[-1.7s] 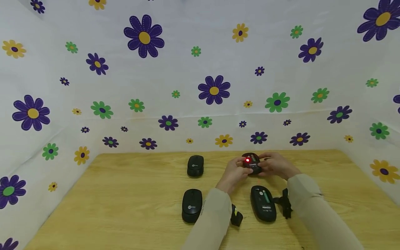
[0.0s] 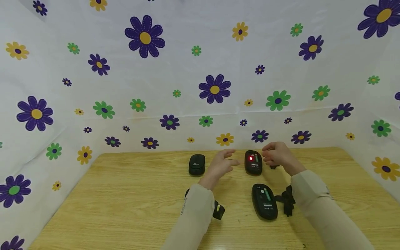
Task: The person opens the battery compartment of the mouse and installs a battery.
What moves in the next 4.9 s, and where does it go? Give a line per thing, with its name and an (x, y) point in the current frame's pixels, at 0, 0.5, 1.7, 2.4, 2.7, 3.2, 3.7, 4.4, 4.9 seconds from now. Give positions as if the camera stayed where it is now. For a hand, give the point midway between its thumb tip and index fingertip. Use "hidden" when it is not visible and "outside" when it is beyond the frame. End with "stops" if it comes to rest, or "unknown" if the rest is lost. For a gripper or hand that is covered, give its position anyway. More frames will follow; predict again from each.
left hand: (238, 155) (224, 154) (194, 156) (190, 157) (189, 157) (189, 156) (190, 155) (194, 157) (195, 153)
right hand: (262, 151) (250, 149) (222, 154) (215, 158) (212, 158) (209, 158) (205, 157) stops

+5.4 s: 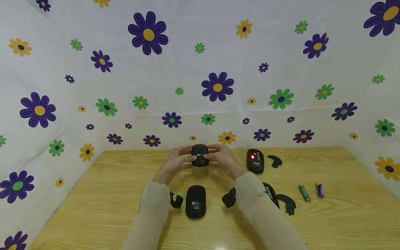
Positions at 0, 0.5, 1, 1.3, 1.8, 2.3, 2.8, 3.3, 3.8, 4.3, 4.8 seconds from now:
black wireless mouse: (200, 156) (200, 156) (201, 157) (202, 158) (205, 161) (209, 166) (216, 172) (225, 178) (232, 185) (235, 190) (235, 190)
left hand: (196, 151) (195, 151) (197, 151) (197, 153) (200, 156) (204, 160) (210, 166) (219, 171) (226, 177) (227, 182) (228, 183)
right hand: (207, 151) (207, 150) (208, 152) (210, 153) (212, 156) (217, 159) (223, 165) (232, 171) (240, 176) (242, 182) (243, 182)

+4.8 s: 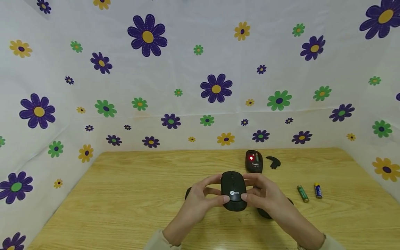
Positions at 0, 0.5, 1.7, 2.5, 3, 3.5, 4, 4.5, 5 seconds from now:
black wireless mouse: (234, 191) (233, 191) (232, 185) (233, 194) (236, 197) (237, 200) (238, 200) (235, 199) (234, 198)
left hand: (226, 183) (227, 183) (226, 184) (228, 186) (232, 187) (234, 191) (235, 191) (232, 188) (231, 187)
right hand: (241, 183) (241, 183) (240, 180) (238, 186) (240, 178) (238, 181) (239, 181) (236, 179) (236, 175)

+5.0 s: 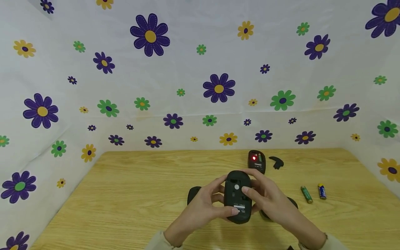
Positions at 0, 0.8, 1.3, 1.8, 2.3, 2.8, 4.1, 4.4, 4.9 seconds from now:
black wireless mouse: (238, 199) (235, 195) (232, 192) (230, 190) (228, 188) (225, 186) stops
black battery cover: (244, 178) (242, 160) (240, 144) (233, 142) (231, 145) (228, 152) (227, 159) stops
left hand: (234, 188) (231, 185) (230, 183) (228, 181) (225, 179) (222, 177) stops
right hand: (239, 176) (241, 160) (240, 144) (234, 139) (232, 142) (229, 148) (232, 160) (232, 159) (230, 149)

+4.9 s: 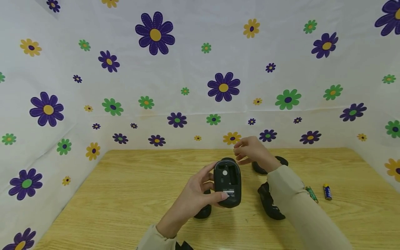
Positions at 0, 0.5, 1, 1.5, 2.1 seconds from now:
right hand: (234, 149) (241, 154) (262, 156) (286, 157) (309, 163)

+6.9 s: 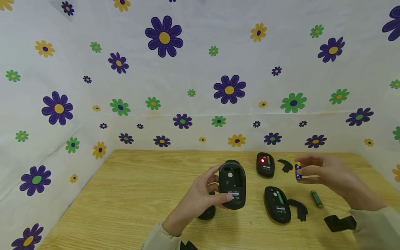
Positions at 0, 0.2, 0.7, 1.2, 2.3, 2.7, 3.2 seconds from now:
black wireless mouse: (233, 186) (232, 186) (232, 186) (233, 188) (237, 193) stops
blue and yellow battery: (298, 170) (293, 169) (282, 169) (269, 168) (249, 174) (246, 176) (244, 182)
left hand: (229, 177) (229, 177) (229, 178) (230, 178) (235, 183) unknown
right hand: (294, 165) (290, 164) (278, 163) (265, 162) (246, 165) (244, 168) (242, 171)

